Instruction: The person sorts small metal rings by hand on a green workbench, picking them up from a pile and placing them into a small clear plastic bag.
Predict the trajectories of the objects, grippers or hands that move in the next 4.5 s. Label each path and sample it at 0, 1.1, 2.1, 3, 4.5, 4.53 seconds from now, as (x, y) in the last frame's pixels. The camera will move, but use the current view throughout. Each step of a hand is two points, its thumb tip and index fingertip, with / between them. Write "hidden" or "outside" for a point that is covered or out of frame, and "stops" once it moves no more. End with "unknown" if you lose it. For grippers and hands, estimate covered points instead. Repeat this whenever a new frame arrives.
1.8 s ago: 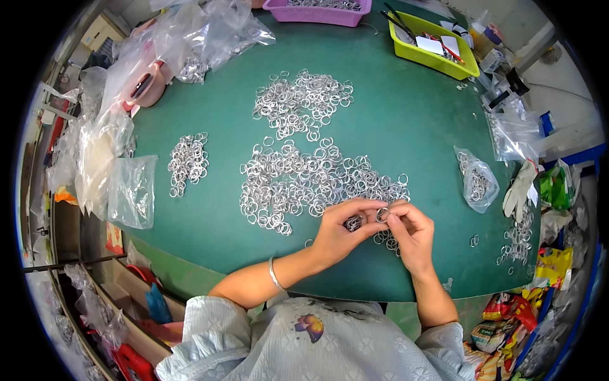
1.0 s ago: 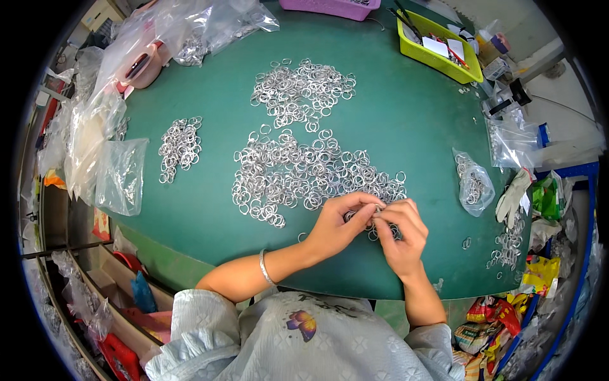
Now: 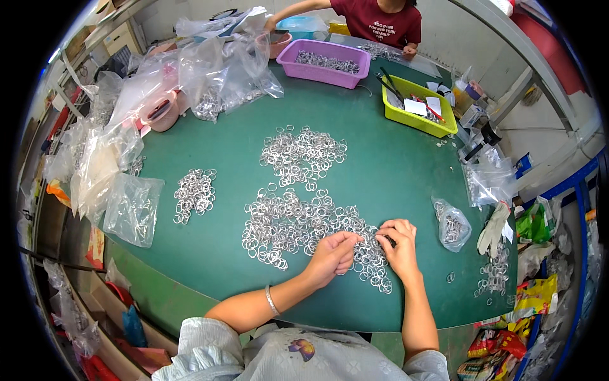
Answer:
small silver ring: hidden (369, 241) (417, 227) hidden hidden hidden
left hand: (353, 238)/(361, 241) (365, 253)/(368, 240) (361, 249)/(365, 245) (359, 243)/(365, 249) (365, 252)/(370, 242) (364, 251)/(370, 242)
right hand: (379, 238)/(381, 234) (374, 242)/(372, 238) (425, 230)/(425, 224) (390, 237)/(393, 231) (374, 249)/(370, 245) (373, 250)/(370, 245)

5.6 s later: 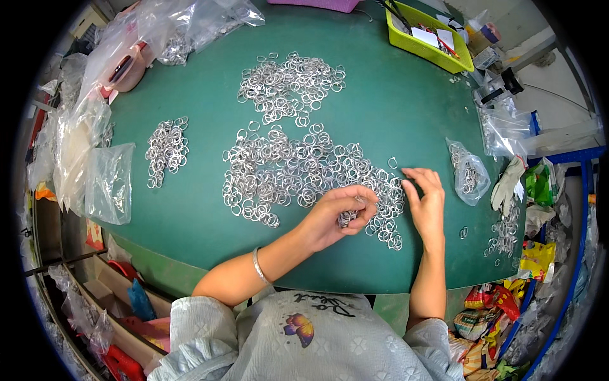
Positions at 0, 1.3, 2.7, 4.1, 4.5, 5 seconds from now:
handful of silver rings: (347, 216) (343, 202) (347, 211) stops
left hand: (364, 202)/(374, 199) (368, 200)/(371, 196) (375, 216)/(383, 193) stops
right hand: (406, 183)/(407, 173) (384, 198)/(379, 195) (379, 212)/(383, 207) (392, 202)/(383, 189) (382, 212)/(383, 193) (382, 217)/(385, 195)

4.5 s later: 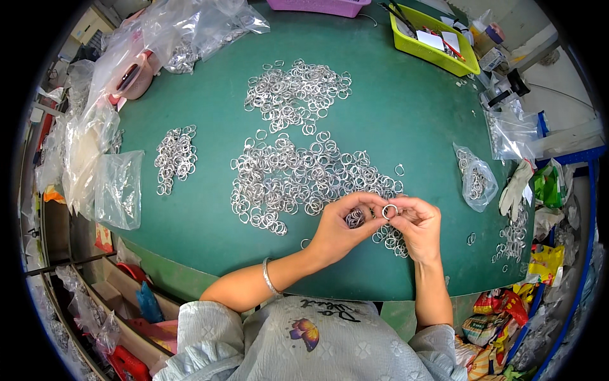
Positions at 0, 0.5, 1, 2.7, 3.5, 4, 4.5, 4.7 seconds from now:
handful of silver rings: (355, 218) (354, 220) (354, 224) (355, 227) (363, 234) (364, 229) (357, 227) (356, 225)
small silver ring: (389, 211) (391, 214) (393, 221) (394, 219) (404, 236) (402, 231) (480, 193) hidden
left hand: (381, 222)/(385, 203) (382, 224)/(384, 209) (385, 229)/(386, 216) (382, 227)/(386, 229) (393, 247)/(401, 230) (392, 242)/(398, 225) (381, 226)/(392, 215) (380, 223)/(390, 218)
right hand: (388, 220)/(390, 201) (388, 225)/(391, 203) (388, 231)/(393, 211) (395, 222)/(393, 220) (411, 235)/(401, 238) (413, 227)/(401, 239) (485, 191)/(480, 193) (491, 194)/(493, 193)

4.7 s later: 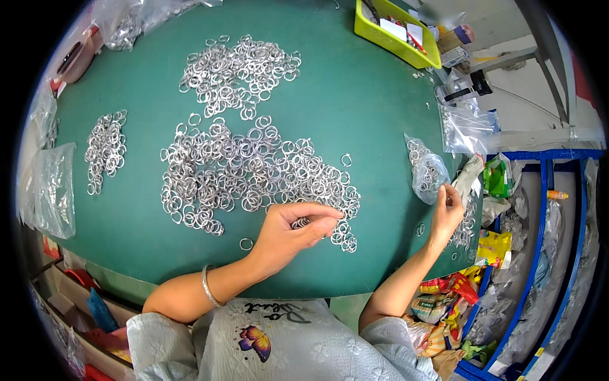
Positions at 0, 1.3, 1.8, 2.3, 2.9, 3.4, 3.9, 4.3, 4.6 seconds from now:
handful of silver rings: (301, 223) hidden (243, 250) (251, 262) (264, 280) (268, 298) (258, 275) (266, 275) (257, 271)
large pile of silver rings: (247, 171) (235, 167) (239, 174) stops
small silver ring: hidden hidden hidden (296, 248) (302, 277) (310, 286) (282, 273) hidden hidden
left hand: (328, 221)/(339, 215) (239, 217)/(238, 208) (264, 247)/(272, 238) (279, 257)/(288, 246) (298, 277)/(298, 271) (305, 298)/(306, 282) (280, 269)/(288, 267) (287, 273)/(296, 268) (282, 263)/(291, 259)
right hand: (442, 187)/(444, 186) (299, 191)/(299, 171) (328, 202)/(330, 193) (304, 248)/(305, 244) (312, 275)/(313, 274) (315, 284)/(317, 283) (312, 196)/(313, 188) (305, 189)/(307, 183) (313, 201)/(318, 196)

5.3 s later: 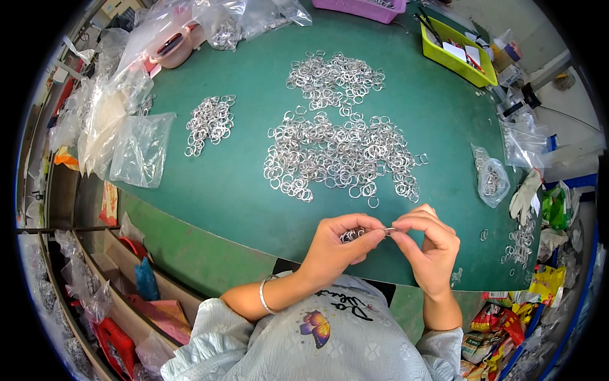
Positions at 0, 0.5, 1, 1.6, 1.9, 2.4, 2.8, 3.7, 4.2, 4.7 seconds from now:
handful of silver rings: (352, 234) (355, 245) (353, 251) (369, 247) (402, 249) (396, 254) (392, 260) (388, 268) stops
small silver ring: (389, 230) (395, 244) (396, 254) (410, 256) (443, 261) (442, 267) (438, 272) (436, 272) (433, 272) (430, 273)
left hand: (378, 234)/(383, 231) (382, 247)/(387, 246) (382, 256)/(387, 251) (395, 252)/(403, 251) (427, 255)/(433, 256) (426, 266)/(436, 258) (425, 270)/(432, 267) (419, 282)/(426, 275) stops
right hand: (394, 234)/(398, 227) (396, 251)/(399, 241) (395, 259)/(400, 247) (406, 263)/(411, 251) (435, 263)/(446, 257) (435, 268)/(447, 263) (432, 270)/(442, 265) (433, 266)/(438, 259) (429, 264)/(431, 257) (428, 265)/(432, 258)

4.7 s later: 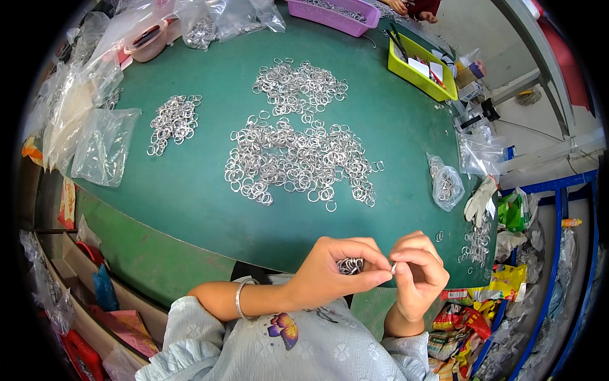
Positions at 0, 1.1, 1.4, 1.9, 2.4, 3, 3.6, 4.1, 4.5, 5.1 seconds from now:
handful of silver rings: (349, 266) (344, 250) (345, 251) (348, 274) (340, 250) (338, 248) (321, 228) hidden hidden hidden
small silver ring: (393, 269) (388, 252) (388, 249) (385, 255) (379, 249) (378, 241) hidden hidden hidden hidden
left hand: (380, 278)/(386, 273) (371, 251)/(381, 249) (371, 253)/(382, 250) (373, 254)/(380, 260) (372, 256)/(384, 240) (367, 248)/(376, 236) (346, 221)/(351, 220) (376, 200)/(380, 202) (366, 180)/(370, 181) (397, 182)/(397, 180)
right hand: (390, 261)/(393, 254) (387, 262)/(389, 251) (388, 256)/(389, 252) (382, 250)/(380, 247) (389, 248)/(380, 258) (384, 243)/(374, 253) (428, 195)/(433, 189) (379, 175)/(381, 170) (378, 174)/(382, 165) (394, 165)/(393, 157)

